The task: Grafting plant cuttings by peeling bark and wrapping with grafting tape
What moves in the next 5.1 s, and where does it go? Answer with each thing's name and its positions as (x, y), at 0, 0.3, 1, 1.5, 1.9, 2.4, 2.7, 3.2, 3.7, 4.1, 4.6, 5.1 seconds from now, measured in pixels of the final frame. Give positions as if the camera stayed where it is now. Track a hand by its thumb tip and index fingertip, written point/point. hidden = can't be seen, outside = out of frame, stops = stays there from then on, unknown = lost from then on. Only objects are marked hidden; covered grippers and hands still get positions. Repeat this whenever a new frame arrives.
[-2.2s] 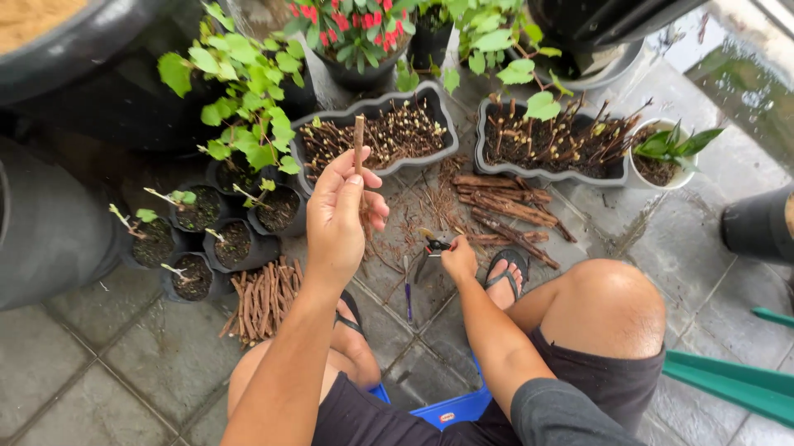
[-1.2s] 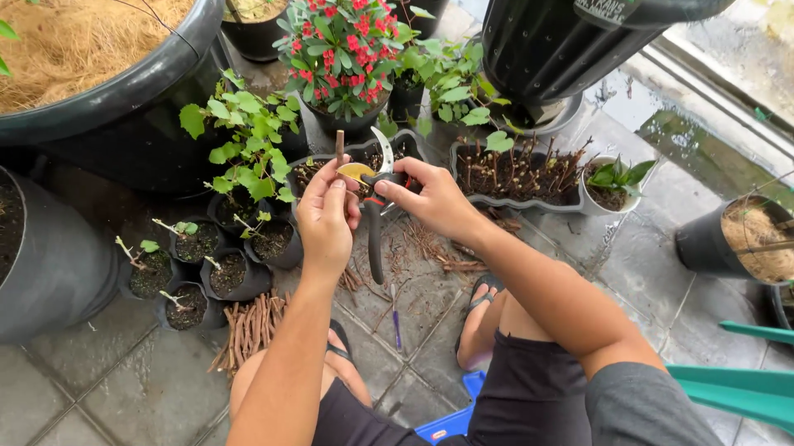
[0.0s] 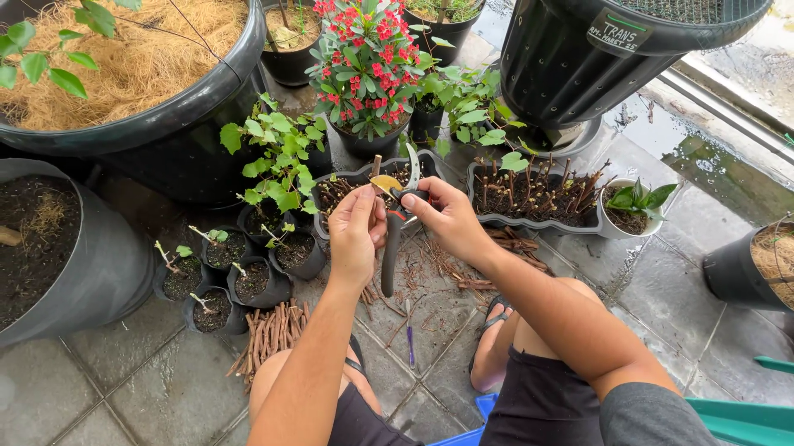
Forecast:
brown woody plant cutting: (373, 186) (363, 186) (372, 181) (375, 192) (374, 189) (373, 198) (373, 199) (370, 193) (368, 194) (369, 195) (371, 203) (374, 209)
left hand: (369, 187)/(385, 190) (358, 190)/(367, 174) (373, 198)/(377, 180) (376, 195)/(383, 205) (373, 195)/(382, 191) (382, 194)/(391, 201) (383, 195)/(388, 217) (372, 198)/(388, 194) (372, 197)/(384, 192) (377, 193)/(381, 182) (383, 194)/(391, 201) (386, 198)/(390, 225)
right hand: (407, 196)/(409, 197) (407, 195)/(409, 196) (405, 205)/(412, 200) (411, 201)/(419, 196) (408, 205)/(415, 198) (411, 202)/(418, 198) (417, 200)/(424, 196) (413, 203)/(423, 197) (412, 206)/(424, 198) (413, 206)/(420, 203) (414, 203)/(426, 201) (418, 202)/(427, 201)

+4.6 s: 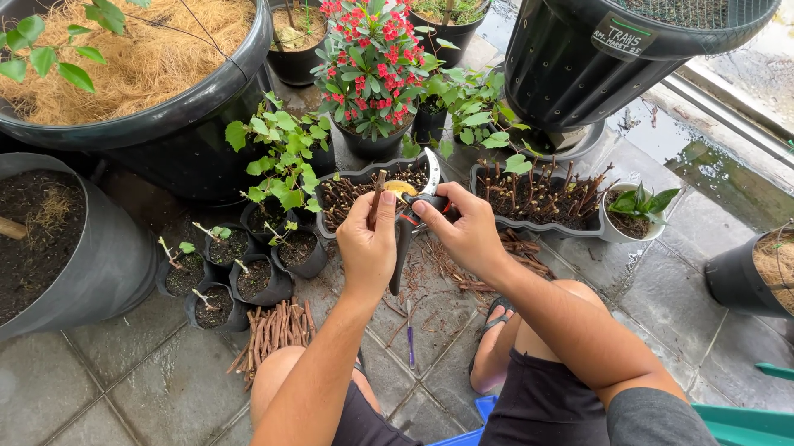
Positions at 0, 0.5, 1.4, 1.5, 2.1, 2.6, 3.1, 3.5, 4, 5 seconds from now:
brown woody plant cutting: (376, 202) (379, 207) (377, 195) (382, 194) stops
pruning shears with yellow blade: (414, 207) (416, 204) (412, 212) (410, 213) (413, 208) (432, 193) (414, 217) (417, 210) stops
left hand: (388, 193)/(395, 200) (391, 196)/(394, 224) (381, 196)/(381, 184) (383, 198)/(384, 182) (388, 196)/(390, 192) (395, 197)/(398, 192) (387, 210)/(394, 180) (390, 200)/(394, 183) (396, 197)/(404, 196) (391, 195)/(396, 185)
right hand: (418, 202)/(430, 201) (422, 202)/(431, 201) (416, 208)/(429, 200) (413, 211)/(426, 203) (418, 205)/(430, 198) (438, 187)/(444, 186) (417, 214)/(425, 206) (421, 207)/(430, 200) stops

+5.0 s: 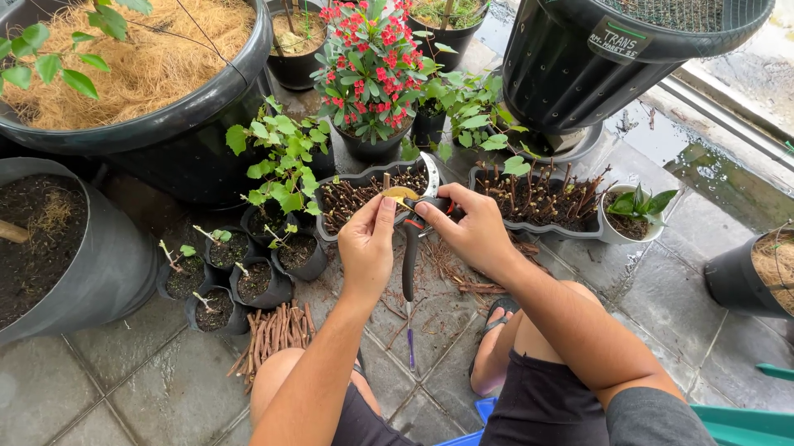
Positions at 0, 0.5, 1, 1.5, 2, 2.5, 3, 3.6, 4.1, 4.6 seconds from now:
brown woody plant cutting: (385, 193) (380, 202) (377, 209) (386, 205) (382, 200) (378, 191) (378, 188) (385, 190) stops
pruning shears with yellow blade: (417, 211) (418, 209) (417, 208) (418, 207) (430, 197) (421, 206) (416, 219) (417, 224) (416, 221) (417, 215)
left hand: (389, 197)/(394, 187) (392, 196)/(400, 207) (387, 193)/(392, 211) (397, 196)/(391, 196) (381, 196)/(390, 192) (381, 208)/(395, 182) (378, 207)/(389, 185) (378, 209)/(394, 189) (388, 212)/(393, 181) (392, 207)/(391, 182)
right hand: (421, 207)/(430, 200) (423, 206)/(432, 199) (421, 204)/(432, 198) (421, 204)/(432, 196) (436, 190)/(443, 188) (426, 201)/(436, 195) (419, 212)/(427, 211) (418, 212)/(417, 220) (418, 213)/(423, 215) (420, 211)/(429, 201)

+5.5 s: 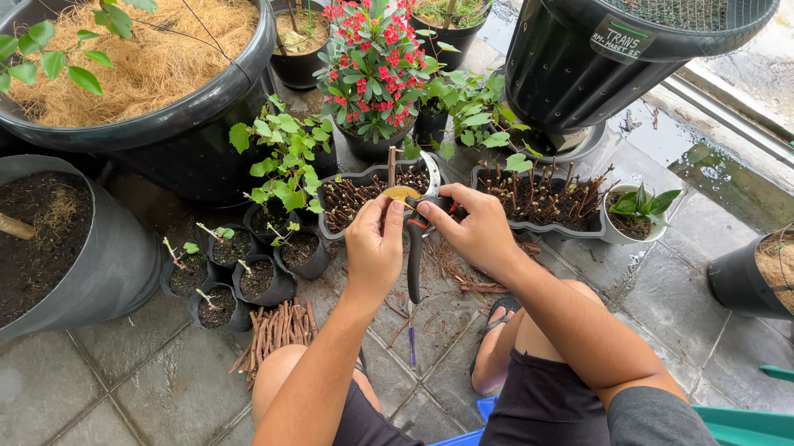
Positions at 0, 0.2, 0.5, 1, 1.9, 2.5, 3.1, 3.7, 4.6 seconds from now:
left hand: (396, 198)/(400, 192) (392, 202)/(398, 183) (394, 197)/(407, 208) (396, 196)/(405, 207) (391, 200)/(404, 226) (396, 199)/(406, 205) (395, 205)/(407, 223) (401, 202)/(412, 219) (396, 215)/(397, 191)

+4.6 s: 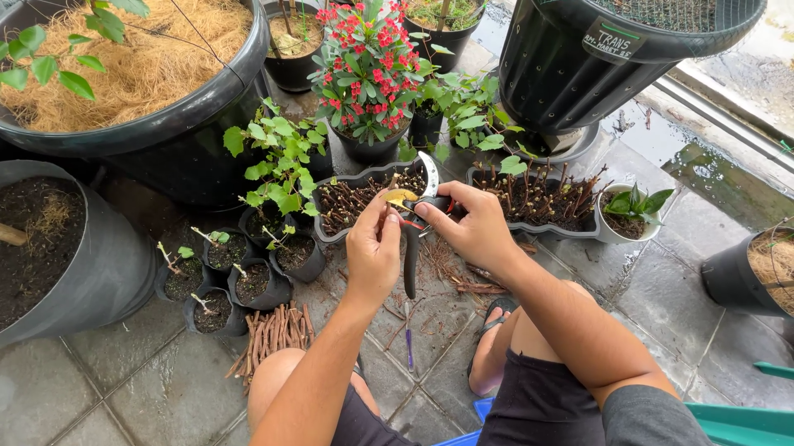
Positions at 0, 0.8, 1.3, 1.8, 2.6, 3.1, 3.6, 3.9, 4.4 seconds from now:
brown woody plant cutting: (387, 202) (396, 194) (395, 197) (396, 198) (388, 180) (413, 201) (391, 185) (385, 181) (383, 184)
pruning shears with yellow blade: (418, 209) (419, 213) (419, 209) (421, 204) (448, 182) (447, 190) (432, 205) (414, 220) (414, 218)
left hand: (391, 217)/(392, 193) (397, 206)/(409, 205) (396, 208)/(408, 209) (399, 204)/(405, 228) (393, 212)/(404, 197) (404, 211)/(418, 201) (387, 206)/(395, 204) (380, 208)/(393, 202) (376, 206)/(393, 212)
right hand: (420, 206)/(430, 197) (421, 207)/(429, 200) (420, 206)/(433, 196) (420, 201)/(434, 194) (456, 173)/(461, 180) (454, 176)/(436, 183) (437, 194)/(431, 201) (417, 210)/(417, 212) (415, 214)/(420, 211)

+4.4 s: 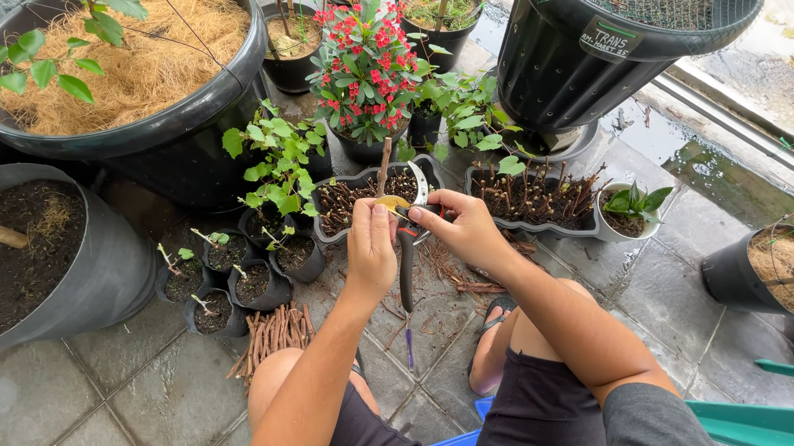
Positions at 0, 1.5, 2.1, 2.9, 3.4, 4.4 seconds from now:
pruning shears with yellow blade: (412, 218) (411, 219) (411, 214) (419, 206) (427, 211) (418, 210)
left hand: (374, 207)/(391, 213) (375, 210)/(395, 214) (382, 209)/(402, 224) (386, 205)/(399, 233) (381, 209)/(394, 206) (393, 206)/(402, 239)
right hand: (413, 214)/(419, 211) (413, 213)/(421, 207) (417, 210)/(424, 205) (417, 204)/(434, 194) (431, 202)/(433, 200) (422, 207)/(429, 201)

